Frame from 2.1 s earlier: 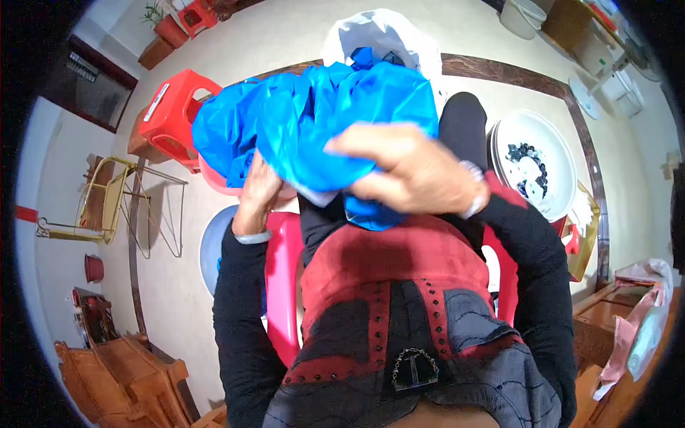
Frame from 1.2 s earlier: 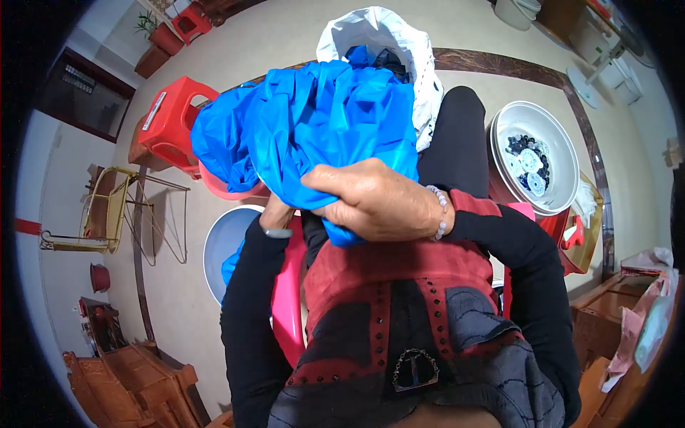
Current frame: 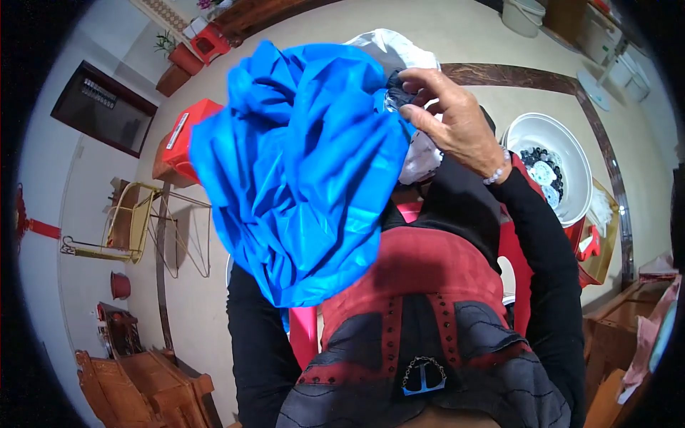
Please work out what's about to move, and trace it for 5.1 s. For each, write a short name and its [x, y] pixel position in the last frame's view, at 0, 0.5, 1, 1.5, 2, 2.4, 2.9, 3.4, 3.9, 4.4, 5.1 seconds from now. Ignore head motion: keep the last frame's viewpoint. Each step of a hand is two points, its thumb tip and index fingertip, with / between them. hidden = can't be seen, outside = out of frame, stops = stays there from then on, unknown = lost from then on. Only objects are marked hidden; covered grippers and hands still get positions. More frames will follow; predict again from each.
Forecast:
blue umbrella with silver lining: [305, 166] [339, 196] [373, 154] [375, 154] [361, 169] [377, 172] [359, 161] [356, 157] [370, 150] [377, 147] [365, 147]
left hand: [304, 236]/[324, 233] [336, 206]/[351, 203] [323, 133]/[332, 131] [323, 184]/[319, 164] [383, 159]/[381, 147] [367, 202]/[350, 180] [309, 140]/[323, 133] [275, 135]/[300, 122] [333, 119]/[344, 112] [327, 126]/[327, 114] [318, 128]/[330, 122]
right hand: [407, 114]/[404, 80] [366, 163]/[320, 147] [475, 118]/[489, 123] [437, 131]/[427, 119] [416, 165]/[389, 105] [414, 115]/[398, 95] [392, 159]/[385, 121] [438, 124]/[433, 100] [377, 123]/[369, 110] [410, 96]/[410, 79] [381, 192]/[376, 179]

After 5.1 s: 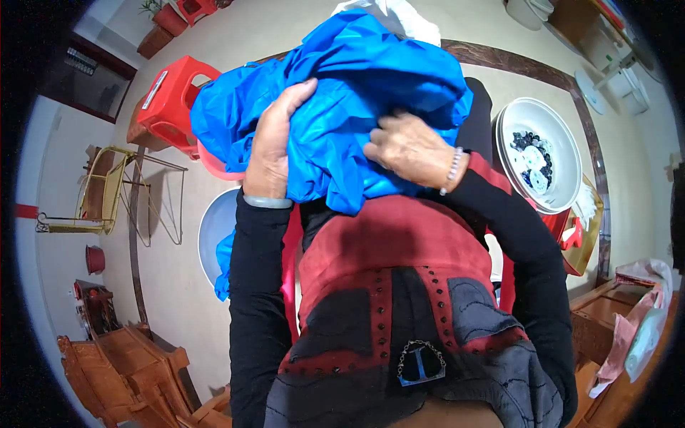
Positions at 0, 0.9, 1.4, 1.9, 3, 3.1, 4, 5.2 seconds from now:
blue umbrella with silver lining: [364, 112] [379, 111] [373, 115] [374, 115] [380, 118] [381, 117] [373, 115] [382, 117]
left hand: [315, 87]/[328, 82] [377, 116]/[366, 83] [380, 121]/[368, 88] [376, 121]/[377, 105] [375, 129]/[382, 116] [380, 130]/[380, 111] [354, 117]/[365, 107] [356, 140]/[336, 113]
right hand: [376, 162]/[372, 148] [398, 70]/[393, 72] [386, 81]/[395, 84] [385, 85]/[387, 82] [374, 93]/[382, 87] [375, 93]/[382, 89] [368, 99]/[367, 91] [517, 143]/[517, 141]

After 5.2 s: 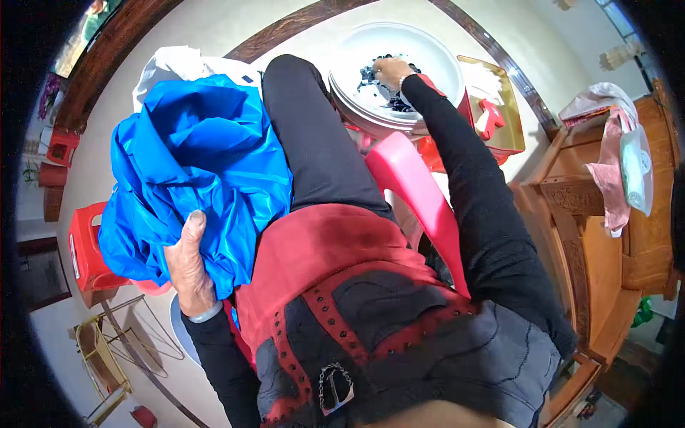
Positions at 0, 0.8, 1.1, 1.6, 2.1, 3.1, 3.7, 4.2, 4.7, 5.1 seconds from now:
blue umbrella with silver lining: [209, 171] [204, 181] [194, 185] [181, 196] [184, 187] [199, 202] [172, 240] [188, 227] [192, 226] [197, 225]
small clear plastic washer: hidden [374, 55] [249, 149] [212, 198] [226, 203] hidden hidden [180, 233] [184, 239] [192, 238]
left hand: [195, 215]/[178, 196] [204, 210]/[177, 187] [200, 205]/[174, 173] [205, 205]/[179, 177] [219, 211]/[187, 176] [222, 226]/[216, 212] [159, 253]/[138, 245] [185, 256]/[175, 243] [194, 261]/[189, 250] [203, 258]/[200, 249]
right hand: [376, 74]/[377, 72] [377, 52]/[373, 54] [247, 125]/[246, 130] [207, 185]/[214, 190] [226, 202]/[232, 197] [227, 228]/[215, 215] [205, 259]/[188, 252] [184, 234]/[189, 232] [188, 239]/[195, 233] [196, 235]/[202, 234]

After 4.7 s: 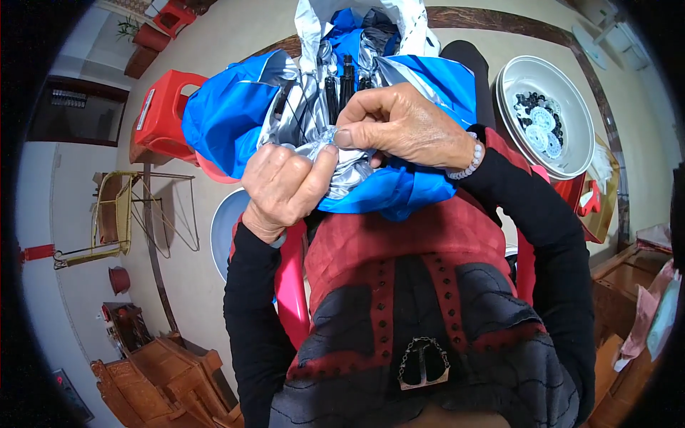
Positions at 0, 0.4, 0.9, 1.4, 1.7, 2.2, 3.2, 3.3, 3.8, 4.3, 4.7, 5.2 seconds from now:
left hand: [321, 163]/[334, 148] [329, 165]/[341, 154] [335, 162]/[345, 150] [339, 159]/[349, 147] [342, 163]/[352, 149] [336, 161]/[351, 145] [340, 161]/[353, 145] [340, 162]/[353, 146] [344, 165]/[359, 149] [340, 160]/[354, 147] [344, 158]/[355, 148] [347, 160]/[356, 148]
right hand: [340, 137]/[342, 137] [345, 139]/[349, 142] [347, 136]/[353, 137] [353, 137]/[354, 138] [354, 139]/[352, 138] [357, 141]/[353, 139] [351, 133]/[356, 140] [352, 133]/[357, 140] [355, 136]/[360, 139] stops

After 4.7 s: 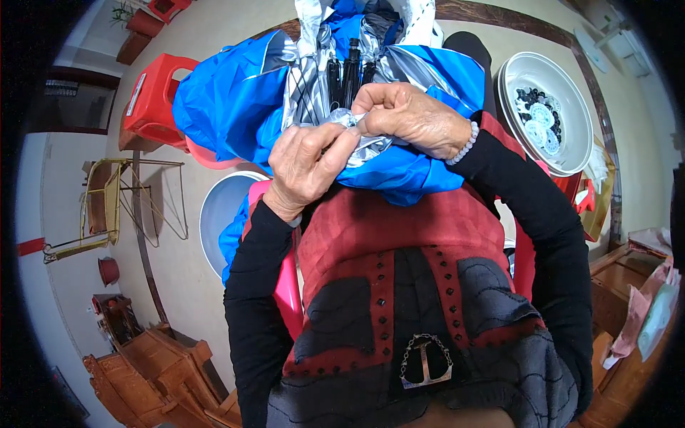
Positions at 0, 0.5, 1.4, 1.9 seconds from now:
blue umbrella with silver lining: [353, 116] [353, 115] [386, 107] [388, 110]
left hand: [342, 144]/[355, 133] [345, 146]/[356, 134] [367, 140]/[376, 123] [381, 155]/[394, 140]
right hand: [359, 126]/[357, 124] [358, 121]/[361, 126] [400, 141]/[393, 134] [541, 120]/[544, 122]

